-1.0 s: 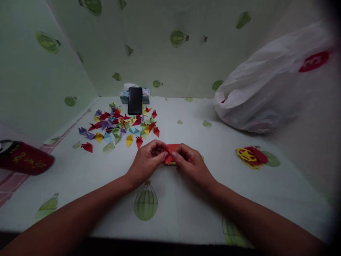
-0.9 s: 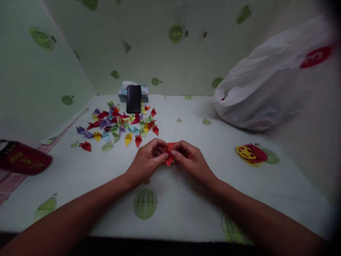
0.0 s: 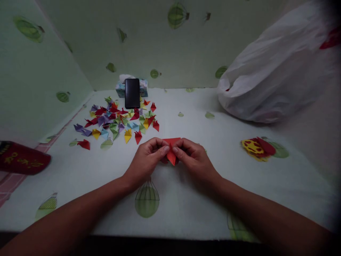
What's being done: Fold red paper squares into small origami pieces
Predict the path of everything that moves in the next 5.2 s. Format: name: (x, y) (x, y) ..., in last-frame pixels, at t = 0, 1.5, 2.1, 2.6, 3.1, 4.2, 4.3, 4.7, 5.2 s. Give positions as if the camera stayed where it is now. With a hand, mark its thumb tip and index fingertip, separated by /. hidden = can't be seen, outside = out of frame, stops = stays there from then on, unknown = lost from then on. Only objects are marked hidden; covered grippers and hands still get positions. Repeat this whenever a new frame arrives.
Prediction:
folded red origami piece: (172, 154) (173, 158) (173, 158) (171, 157) (171, 154) (170, 144) (171, 145) stops
left hand: (172, 147)/(170, 150) (173, 149)/(170, 152) (173, 150)/(169, 152) (171, 151)/(168, 152) (172, 150)/(167, 145) (172, 149)/(165, 145) (173, 150)/(166, 146) (172, 150)/(166, 148) (172, 149)/(165, 144)
right hand: (172, 148)/(172, 155) (172, 149)/(174, 156) (172, 149)/(175, 156) (171, 150)/(173, 155) (172, 150)/(175, 151) (170, 154)/(175, 146) (170, 152)/(174, 148) (172, 151)/(175, 152) (174, 145)/(177, 142)

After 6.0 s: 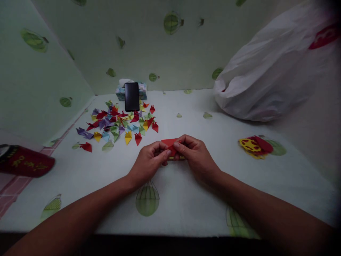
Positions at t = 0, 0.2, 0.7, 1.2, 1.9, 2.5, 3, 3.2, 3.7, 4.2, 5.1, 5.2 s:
folded red origami piece: (172, 151) (171, 150) (170, 152) (168, 150) (167, 145) (165, 151) (157, 142) (161, 145) (167, 146) stops
left hand: (173, 151)/(171, 155) (169, 147)/(168, 151) (169, 146)/(165, 155) (169, 150)/(164, 155) (160, 136)/(160, 143) (165, 143)/(164, 153) (154, 135)/(155, 143) (156, 137)/(157, 146) (164, 143)/(164, 144) (162, 147)/(167, 146) (168, 145)/(164, 144) (168, 144)/(164, 144)
right hand: (173, 143)/(176, 149) (174, 142)/(177, 149) (171, 144)/(172, 153) (168, 146)/(172, 151) (171, 141)/(176, 148) (167, 149)/(173, 156) (172, 144)/(176, 149) (170, 143)/(172, 151) (170, 148)/(173, 155) (174, 138)/(172, 153) (171, 145)/(172, 149) (171, 145)/(172, 149)

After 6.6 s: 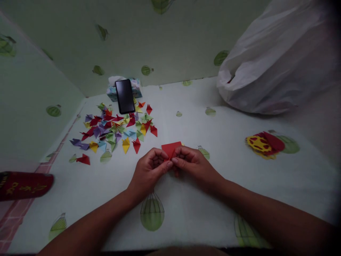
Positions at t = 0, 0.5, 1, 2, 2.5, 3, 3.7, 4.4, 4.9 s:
folded red origami piece: (170, 159) (169, 161) (169, 162) (170, 160) (173, 167) (174, 163) (173, 158) (173, 165) (168, 159)
left hand: (174, 161)/(167, 160) (167, 156)/(168, 161) (168, 157)/(168, 160) (172, 161)/(166, 154) (176, 162)/(174, 170) (176, 164)/(171, 171) (170, 157)/(166, 160) (176, 165)/(171, 165) (168, 158)/(165, 162)
right hand: (169, 159)/(176, 165) (170, 159)/(176, 164) (171, 159)/(175, 164) (170, 161)/(176, 165) (171, 159)/(179, 165) (174, 155)/(179, 165) (175, 149)/(181, 159) (172, 154)/(177, 165) (167, 166)/(171, 164)

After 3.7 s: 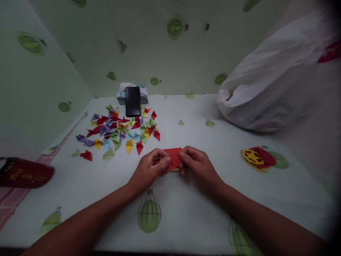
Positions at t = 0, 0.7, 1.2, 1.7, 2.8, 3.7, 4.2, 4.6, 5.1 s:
folded red origami piece: (175, 161) (174, 166) (170, 161) (172, 162) (172, 166) (172, 167) (170, 164) (171, 166) (171, 169)
left hand: (172, 159)/(168, 162) (177, 167)/(172, 167) (171, 160)/(167, 164) (173, 162)/(169, 167) (175, 169)/(167, 170) (174, 169)/(165, 170) (175, 166)/(167, 167) (173, 163)/(172, 163) (172, 161)/(174, 163)
right hand: (177, 152)/(182, 162) (175, 156)/(179, 167) (169, 167)/(173, 165) (173, 161)/(175, 164) (178, 162)/(178, 168) (179, 164)/(179, 172) (179, 161)/(178, 170) (178, 162)/(176, 169) (176, 162)/(175, 169)

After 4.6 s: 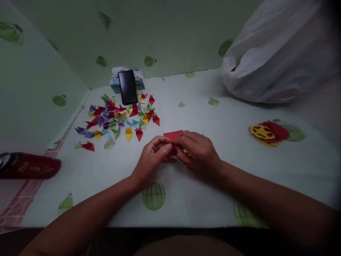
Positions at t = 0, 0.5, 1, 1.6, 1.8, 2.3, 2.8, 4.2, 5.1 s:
folded red origami piece: (172, 148) (171, 151) (172, 152) (172, 153) (172, 151) (171, 151) (172, 150) (167, 143) (166, 142)
left hand: (172, 144)/(172, 144) (171, 142)/(175, 145) (172, 145)/(174, 145) (171, 143)/(173, 145) (171, 144)/(173, 145) (171, 143)/(169, 146) (172, 143)/(172, 145) (165, 136)/(166, 138) (167, 138)/(166, 141)
right hand: (178, 143)/(176, 150) (176, 143)/(176, 151) (178, 143)/(176, 151) (178, 143)/(177, 151) (179, 143)/(177, 151) (177, 144)/(175, 150) (177, 144)/(175, 149) (175, 146)/(170, 151) (171, 156)/(165, 150)

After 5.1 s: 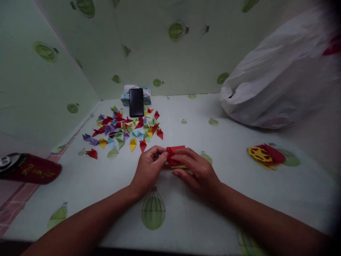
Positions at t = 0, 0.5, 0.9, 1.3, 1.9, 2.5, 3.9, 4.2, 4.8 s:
folded red origami piece: (171, 156) (175, 162) (177, 164) (177, 164) (177, 164) (177, 166) (176, 168) (176, 168) (177, 171)
left hand: (172, 152)/(170, 155) (173, 156)/(175, 159) (176, 159)/(177, 162) (177, 159)/(177, 162) (177, 157)/(175, 162) (177, 158)/(174, 162) (177, 162)/(174, 165) (177, 163)/(173, 166) (178, 168)/(175, 168)
right hand: (175, 169)/(170, 163) (176, 159)/(175, 157) (176, 158)/(178, 160) (176, 158)/(180, 162) (176, 157)/(180, 162) (176, 159)/(180, 163) (175, 162)/(181, 165) (175, 163)/(181, 166) (175, 163)/(182, 170)

